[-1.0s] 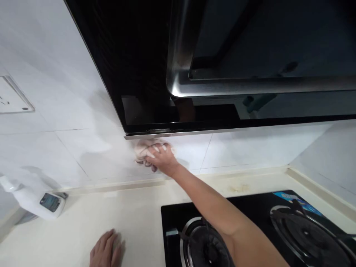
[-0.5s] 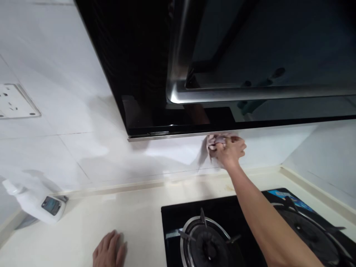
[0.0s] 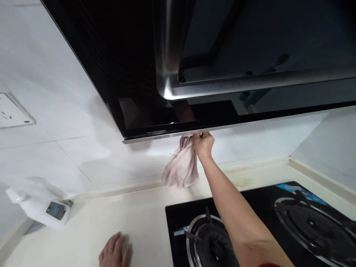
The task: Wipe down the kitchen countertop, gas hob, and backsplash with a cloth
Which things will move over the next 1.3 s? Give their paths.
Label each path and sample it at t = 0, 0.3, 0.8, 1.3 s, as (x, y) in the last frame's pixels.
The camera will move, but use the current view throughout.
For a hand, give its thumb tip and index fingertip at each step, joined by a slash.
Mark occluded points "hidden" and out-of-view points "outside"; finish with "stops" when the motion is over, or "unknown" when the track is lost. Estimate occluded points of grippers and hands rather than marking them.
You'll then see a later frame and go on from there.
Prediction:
pale pink cloth with purple stripe: (182, 165) (189, 162) (191, 163) (188, 158)
right hand: (195, 132)/(196, 139) (197, 128)/(198, 134) (196, 129)/(199, 135) (189, 122)/(188, 127)

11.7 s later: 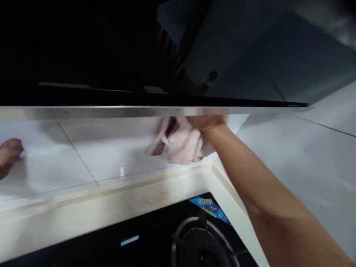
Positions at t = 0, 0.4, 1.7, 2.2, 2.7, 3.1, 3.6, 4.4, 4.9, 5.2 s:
pale pink cloth with purple stripe: hidden hidden hidden (156, 204) (101, 231) (129, 213) (164, 194) (18, 235) (159, 193) (180, 183)

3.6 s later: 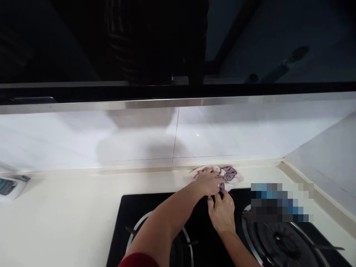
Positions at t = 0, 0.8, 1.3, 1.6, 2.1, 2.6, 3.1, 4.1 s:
pale pink cloth with purple stripe: (221, 177) (126, 181) (217, 175) (236, 171) (193, 178) (192, 179) (191, 180) hidden
left hand: (217, 188)/(224, 182) (121, 191)/(125, 182) (219, 190)/(223, 178) (259, 190)/(253, 178) (195, 188)/(194, 183) unknown
right hand: (209, 197)/(212, 192) (208, 198)/(210, 190) (218, 199)/(215, 194) (214, 199)/(210, 191) (218, 203)/(213, 198) (214, 202)/(212, 197) (211, 195)/(213, 188) unknown

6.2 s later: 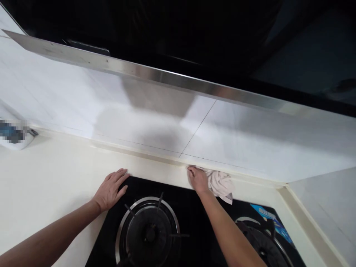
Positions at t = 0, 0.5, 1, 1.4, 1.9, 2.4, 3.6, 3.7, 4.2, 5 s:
pale pink cloth with purple stripe: (217, 183) (219, 185) (220, 186) (219, 186) (220, 186) (221, 187) (196, 177) (190, 176) (222, 183) (177, 172)
right hand: (191, 171)/(188, 170) (195, 170)/(195, 171) (195, 170)/(196, 172) (196, 170)/(197, 172) (197, 170)/(198, 172) (198, 170)/(198, 172) (173, 171)/(173, 169) (163, 172)/(162, 169) (222, 182)/(220, 178) (176, 178)/(181, 169)

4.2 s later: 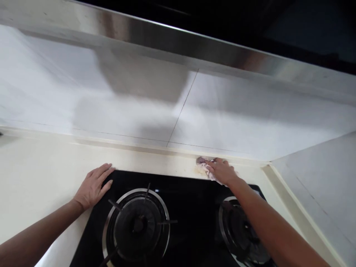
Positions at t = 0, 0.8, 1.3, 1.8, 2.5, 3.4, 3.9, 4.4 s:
pale pink cloth with purple stripe: (210, 168) (165, 161) (237, 164) (214, 168) (197, 229) (115, 162) (183, 169) (113, 162)
left hand: (111, 181)/(115, 169) (112, 181)/(116, 169) (111, 181)/(115, 168) (112, 181)/(115, 169) (113, 180)/(116, 170) (113, 184)/(105, 164) (115, 184)/(109, 166) (116, 187)/(106, 164)
right hand: (210, 166)/(208, 163) (165, 167)/(170, 158) (243, 164)/(248, 158) (209, 167)/(217, 162) (199, 248)/(195, 232) (106, 170)/(113, 159) (183, 168)/(185, 163) (116, 164)/(120, 160)

